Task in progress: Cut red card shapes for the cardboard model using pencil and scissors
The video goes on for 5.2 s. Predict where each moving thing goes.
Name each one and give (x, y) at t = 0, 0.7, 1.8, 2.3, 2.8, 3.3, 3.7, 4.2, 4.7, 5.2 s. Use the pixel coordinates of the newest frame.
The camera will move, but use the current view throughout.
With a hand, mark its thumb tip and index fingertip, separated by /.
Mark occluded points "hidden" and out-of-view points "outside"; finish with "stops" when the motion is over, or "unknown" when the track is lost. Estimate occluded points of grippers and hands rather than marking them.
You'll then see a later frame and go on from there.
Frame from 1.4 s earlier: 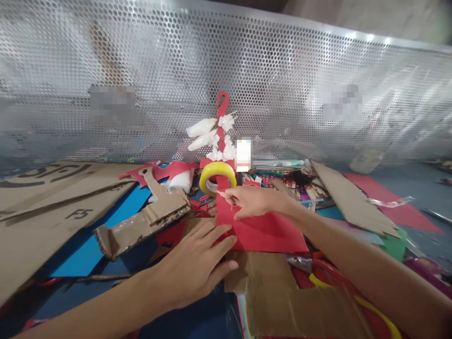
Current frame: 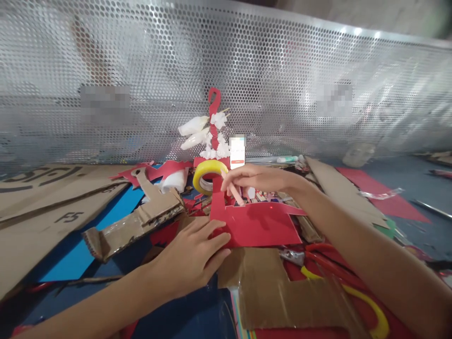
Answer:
pink pencil: (234, 190) (232, 200) (236, 203) (234, 204) (241, 198) (241, 199) (241, 197) (250, 213) (252, 213) (253, 212)
red card sheet with cut edges: (254, 224) (256, 230) (256, 232) (256, 231) (256, 230) (256, 231) (256, 229) (253, 234) stops
left hand: (224, 249)/(232, 240) (226, 260)/(231, 248) (226, 257)/(229, 249) (225, 258)/(228, 250) (226, 257)/(230, 247) (227, 256)/(235, 240) (227, 255)/(236, 238) (226, 254)/(235, 241) stops
right hand: (235, 186)/(224, 195) (229, 204)/(223, 213) (232, 210)/(227, 219) (230, 210)/(229, 217) (235, 208)/(239, 212) (236, 208)/(240, 212) (237, 203)/(235, 211) (243, 217)/(239, 219) (245, 217)/(241, 219) (246, 217)/(244, 220)

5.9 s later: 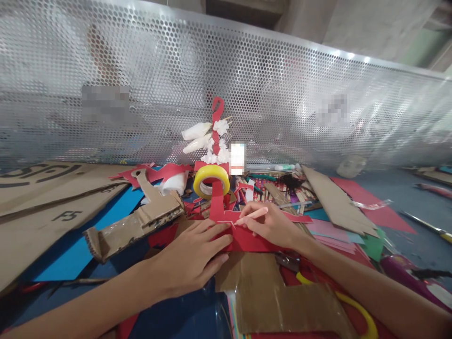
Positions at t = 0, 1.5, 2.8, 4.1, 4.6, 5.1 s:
pink pencil: (251, 217) (256, 218) (256, 220) (252, 227) stops
red card sheet with cut edges: (251, 239) (253, 239) (253, 241) (250, 237) (250, 226) (250, 230)
left hand: (224, 254)/(235, 243) (225, 254)/(234, 243) (213, 244)/(234, 241) (211, 245)/(232, 243) (214, 244)/(231, 244) (215, 244)/(232, 244)
right hand: (246, 221)/(242, 223) (248, 225)/(247, 233) (247, 229)/(249, 233) (245, 235)/(244, 240) (244, 240)/(240, 246) (245, 240)/(241, 245)

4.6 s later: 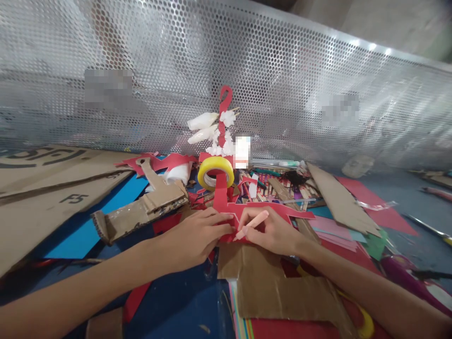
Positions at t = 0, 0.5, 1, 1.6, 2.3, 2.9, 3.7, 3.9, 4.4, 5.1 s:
pink pencil: (252, 224) (254, 223) (264, 206) (241, 228) (239, 231) (213, 201) (209, 200) (207, 204) (208, 208) (204, 212)
red card sheet with cut edges: (253, 218) (253, 223) (257, 228) (260, 209) (266, 211) (267, 211) (262, 214) stops
left hand: (216, 234)/(233, 235) (217, 234)/(234, 234) (217, 235)/(236, 233) (215, 234)/(232, 235) (215, 206)/(232, 206) (197, 186)/(199, 195) (220, 205)/(211, 219) (219, 209)/(216, 219) (219, 213)/(222, 218) (215, 216)/(221, 215)
right hand: (247, 231)/(243, 237) (247, 231)/(244, 236) (254, 208)/(248, 211) (245, 229)/(231, 227) (244, 231)/(229, 226) (248, 232)/(223, 225) (244, 238)/(226, 236) (244, 238)/(227, 239) stops

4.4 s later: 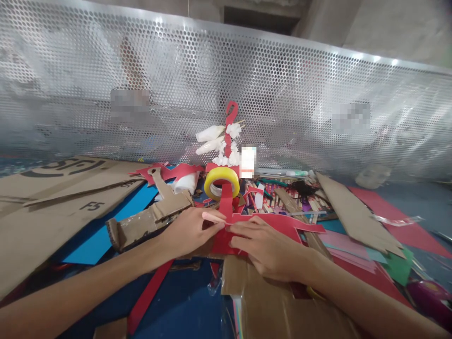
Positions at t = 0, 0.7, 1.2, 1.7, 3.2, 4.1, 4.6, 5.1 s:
pink pencil: (214, 218) (209, 222) (209, 222) (210, 225) (206, 225) stops
left hand: (225, 223)/(227, 229) (220, 227)/(227, 226) (221, 225)/(225, 230) (218, 228)/(223, 233) (218, 230)/(217, 241) (213, 234)/(214, 243) (213, 234)/(212, 243) (213, 232)/(215, 239)

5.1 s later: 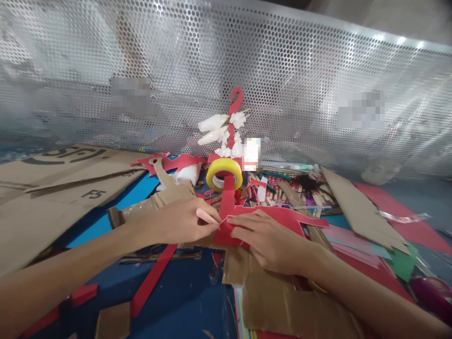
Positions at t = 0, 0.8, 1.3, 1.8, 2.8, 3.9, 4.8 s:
pink pencil: (208, 218) (212, 225) stops
left hand: (215, 224)/(217, 231) (218, 234)/(216, 243) (221, 236)/(210, 247) (220, 238)/(211, 250) (222, 239)/(219, 250) (222, 236)/(224, 246) (222, 237)/(221, 244)

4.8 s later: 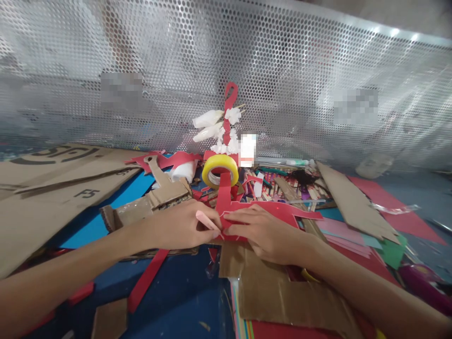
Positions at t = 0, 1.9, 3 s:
pink pencil: (209, 224) (187, 288) (187, 288)
red card sheet with cut edges: (269, 214) (263, 214) (254, 173)
left hand: (217, 232)/(217, 240) (209, 216)/(213, 221) (214, 162)/(209, 135)
right hand: (251, 237)/(226, 235) (247, 245)/(226, 241) (261, 208)/(237, 185)

